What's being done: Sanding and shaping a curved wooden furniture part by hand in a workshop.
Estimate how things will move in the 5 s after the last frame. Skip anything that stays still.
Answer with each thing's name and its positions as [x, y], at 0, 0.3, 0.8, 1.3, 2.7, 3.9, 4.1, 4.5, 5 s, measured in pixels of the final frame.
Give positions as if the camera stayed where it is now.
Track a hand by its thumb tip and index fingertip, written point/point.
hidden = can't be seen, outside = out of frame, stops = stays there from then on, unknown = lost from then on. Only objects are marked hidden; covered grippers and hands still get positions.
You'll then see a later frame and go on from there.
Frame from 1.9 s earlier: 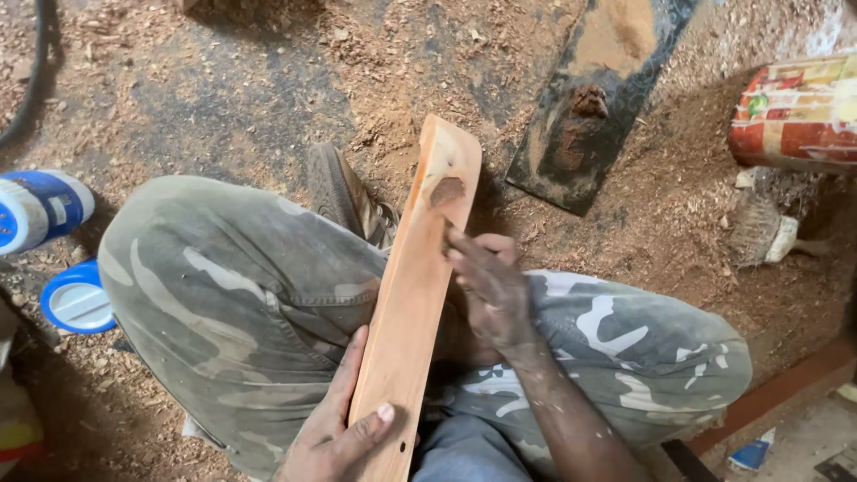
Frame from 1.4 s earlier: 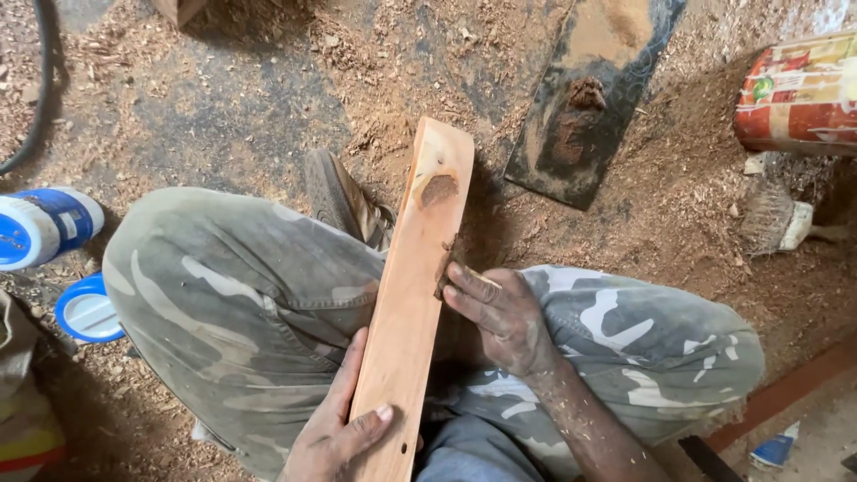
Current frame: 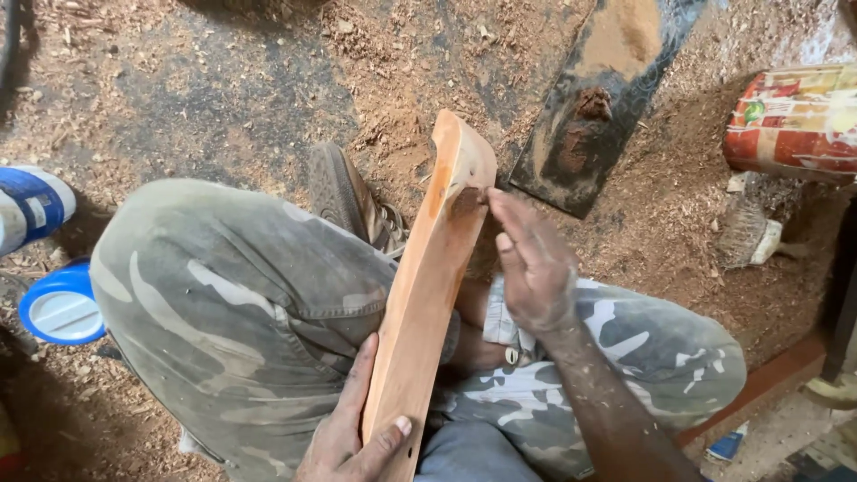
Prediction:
curved wooden furniture leg: [424, 301] [419, 298] [423, 341] outside [481, 179] stops
small flat putty scraper: [483, 198] [463, 200] [652, 156] [662, 251] [512, 275] [583, 147] [577, 167] [507, 237] [520, 248]
left hand: [404, 416]/[369, 337] [398, 421]/[363, 342] [356, 481]/[345, 353] outside/[511, 321] [483, 344]/[479, 300] [458, 335]/[479, 291] [475, 340]/[480, 300] [479, 338]/[481, 294] [482, 343]/[482, 296]
right hand: [506, 234]/[492, 205] [487, 242]/[464, 222] [668, 194]/[667, 147] [696, 279]/[686, 220] [555, 324]/[513, 295] [600, 155]/[582, 146] [609, 176]/[580, 174] [546, 256]/[514, 251] [552, 278]/[520, 273]

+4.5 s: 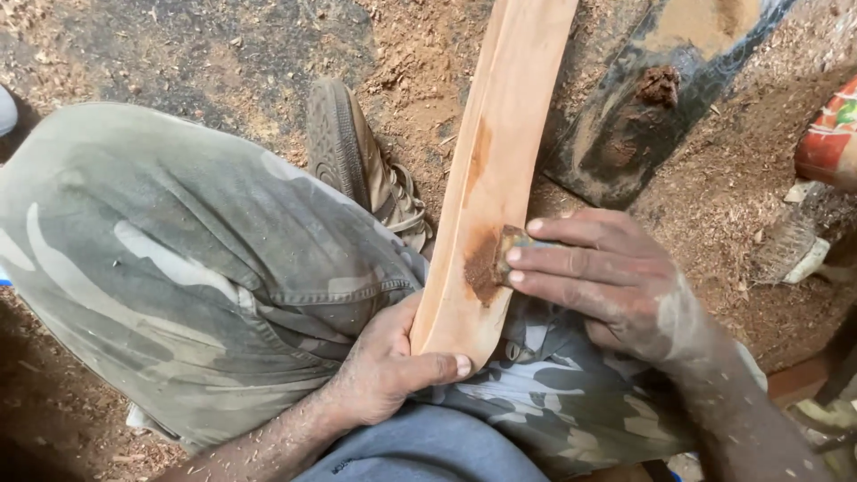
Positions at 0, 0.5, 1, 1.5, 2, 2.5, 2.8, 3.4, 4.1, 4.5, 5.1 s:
curved wooden furniture leg: [498, 167] [499, 171] [502, 160] [499, 166] [489, 189] [447, 178] [460, 187] [486, 182] [500, 188] [499, 185] [501, 180]
small flat putty scraper: [517, 254] [530, 271] [545, 249] [504, 313] [623, 316] [508, 314] [507, 285] [536, 325] [546, 313] [532, 303] [531, 328]
left hand: [463, 369]/[473, 307] [465, 372]/[474, 309] [483, 363]/[471, 307] [485, 366]/[471, 308] [429, 377]/[480, 326] [368, 369]/[442, 324] [389, 383]/[455, 344] [461, 359]/[474, 305] [465, 361]/[482, 312] [472, 364]/[480, 313] [475, 362]/[484, 312]
right hand: [560, 282]/[523, 277] [562, 313]/[525, 306] [572, 284]/[557, 250] [532, 350]/[511, 321] [653, 352]/[645, 308] [541, 333]/[521, 326] [512, 323]/[504, 313] [553, 360]/[555, 322] [560, 343]/[571, 305] [540, 324]/[549, 292] [555, 355]/[541, 325]

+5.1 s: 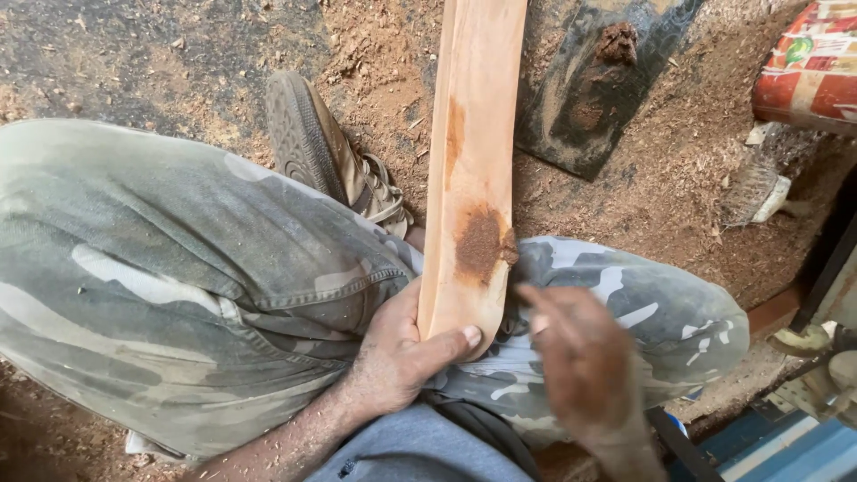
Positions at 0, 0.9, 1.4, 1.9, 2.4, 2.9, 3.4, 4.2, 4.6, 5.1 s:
curved wooden furniture leg: [475, 147] [482, 148] [483, 154] [490, 157] [492, 157] [492, 153] [459, 154] [437, 143] [431, 154] [429, 140]
small flat putty scraper: [522, 295] [579, 291] [510, 311] [521, 296] [525, 307] [529, 319] [533, 330] [478, 272] [452, 281] [443, 289]
left hand: [471, 336]/[474, 286] [478, 332]/[476, 285] [470, 330]/[474, 277] [488, 344]/[468, 266] [488, 353]/[469, 269] [491, 361]/[471, 275] [416, 324]/[437, 264] [363, 298]/[420, 272] [352, 297]/[422, 274] [353, 294]/[410, 264]
right hand: [549, 318]/[532, 290] [583, 324]/[572, 291] [525, 342]/[524, 307] [526, 346]/[531, 305] [523, 333]/[536, 308] [527, 333]/[535, 288] [561, 356]/[556, 348] [497, 307]/[488, 303] [490, 315]/[447, 303] [480, 316]/[448, 311]

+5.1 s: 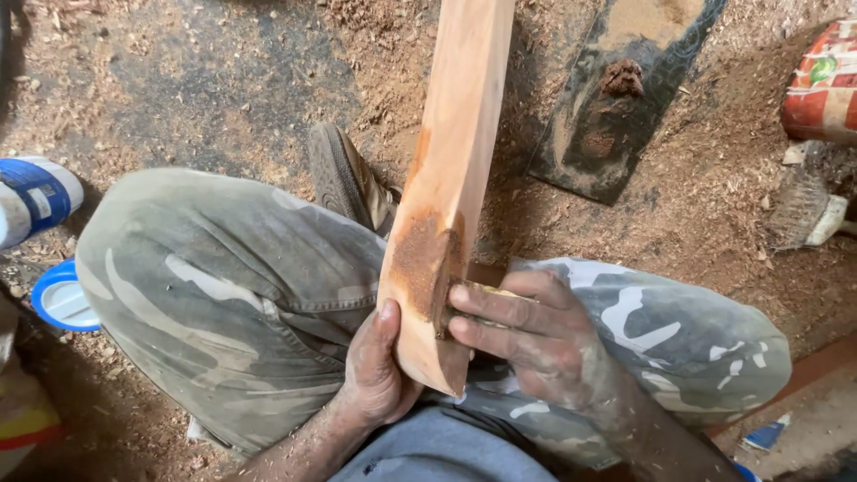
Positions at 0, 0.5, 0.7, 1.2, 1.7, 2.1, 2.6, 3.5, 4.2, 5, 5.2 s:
curved wooden furniture leg: [449, 174] [454, 179] [443, 178] [475, 164] [494, 177] [498, 179] [508, 183] [451, 209] [490, 190] [450, 204] [446, 205]
small flat putty scraper: [458, 303] [471, 258] [469, 260] [586, 262] [606, 248] [573, 307] [550, 325] [582, 371] [524, 277] [564, 354] [510, 337]
left hand: [381, 306]/[434, 284] [385, 310]/[439, 290] [383, 311]/[439, 294] [477, 333]/[461, 287] [487, 349]/[471, 286] [489, 352]/[480, 283] [491, 355]/[483, 288] [396, 356]/[456, 306] [472, 354]/[468, 292] [409, 340]/[452, 292] [392, 331]/[449, 286]
right hand: [493, 329]/[461, 321] [483, 297]/[466, 270] [507, 306]/[472, 282] [590, 263]/[583, 239] [593, 262]/[583, 251] [581, 311]/[583, 290] [548, 334]/[551, 311] [599, 387]/[583, 354] [555, 304]/[540, 284] [591, 378]/[574, 346] [557, 356]/[533, 342]

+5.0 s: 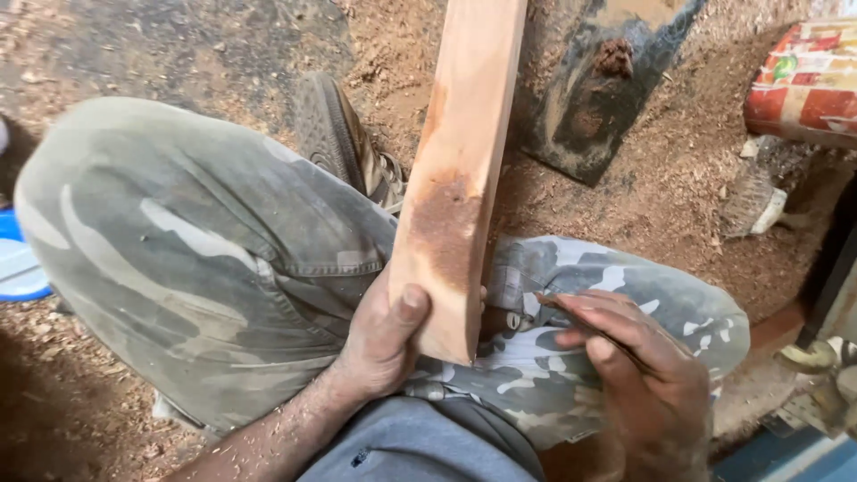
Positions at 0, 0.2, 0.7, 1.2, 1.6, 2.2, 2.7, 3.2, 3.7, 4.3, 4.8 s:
curved wooden furniture leg: [461, 154] [456, 155] [461, 161] [402, 226] [412, 222] [447, 227] [526, 154] [540, 156] [533, 157] [506, 153] [505, 153]
small flat putty scraper: [569, 313] [520, 295] [539, 302] [453, 265] [445, 267] [491, 246] [555, 244] [543, 271] [641, 289] [549, 255] [524, 205]
left hand: [418, 295]/[452, 253] [400, 285]/[449, 248] [443, 326]/[427, 273] [363, 360]/[331, 293] [367, 365]/[335, 305] [390, 377]/[357, 313] [511, 321]/[472, 247] [521, 339]/[478, 252] [501, 330]/[482, 256] [475, 324]/[454, 253] [476, 329]/[460, 252]
right hand: [596, 336]/[579, 305] [569, 312]/[544, 299] [564, 333]/[550, 319] [503, 305]/[457, 292] [502, 306]/[452, 300] [556, 275]/[497, 266] [588, 275]/[574, 256] [568, 312]/[559, 270] [664, 324]/[655, 291] [580, 270]/[557, 260] [557, 236]/[531, 212]

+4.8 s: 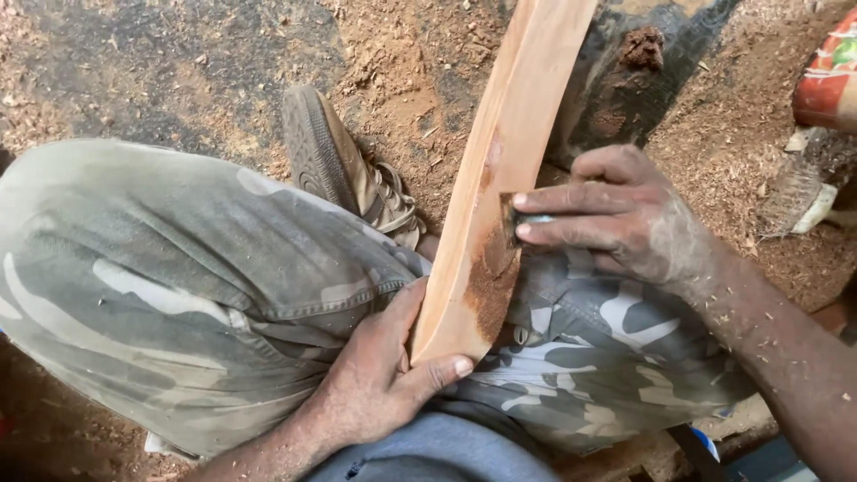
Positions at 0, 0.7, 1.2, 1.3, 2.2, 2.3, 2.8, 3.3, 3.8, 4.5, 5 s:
curved wooden furniture leg: [497, 167] [529, 176] [520, 183] [523, 182] [513, 183] [517, 182] [518, 186] [507, 185] [478, 187] [506, 197] [441, 193]
small flat putty scraper: [522, 220] [534, 298] [609, 274] [584, 261] [561, 233] [543, 254] [577, 223] [615, 286] [581, 299] [496, 360] [601, 355]
left hand: [467, 363]/[451, 276] [500, 361]/[474, 276] [484, 369]/[463, 282] [485, 371]/[466, 285] [476, 377]/[461, 293] [478, 379]/[462, 293] [474, 383]/[461, 299] [405, 349]/[455, 292] [359, 323]/[428, 282] [430, 373]/[454, 272] [304, 297]/[427, 297]
right hand: [560, 252]/[529, 229] [547, 331]/[545, 302] [617, 297]/[605, 290] [605, 283]/[587, 277] [598, 263]/[563, 264] [581, 276]/[545, 288] [615, 275]/[572, 247] [635, 310]/[627, 288] [587, 322]/[571, 286] [557, 377]/[532, 364] [637, 383]/[622, 349]

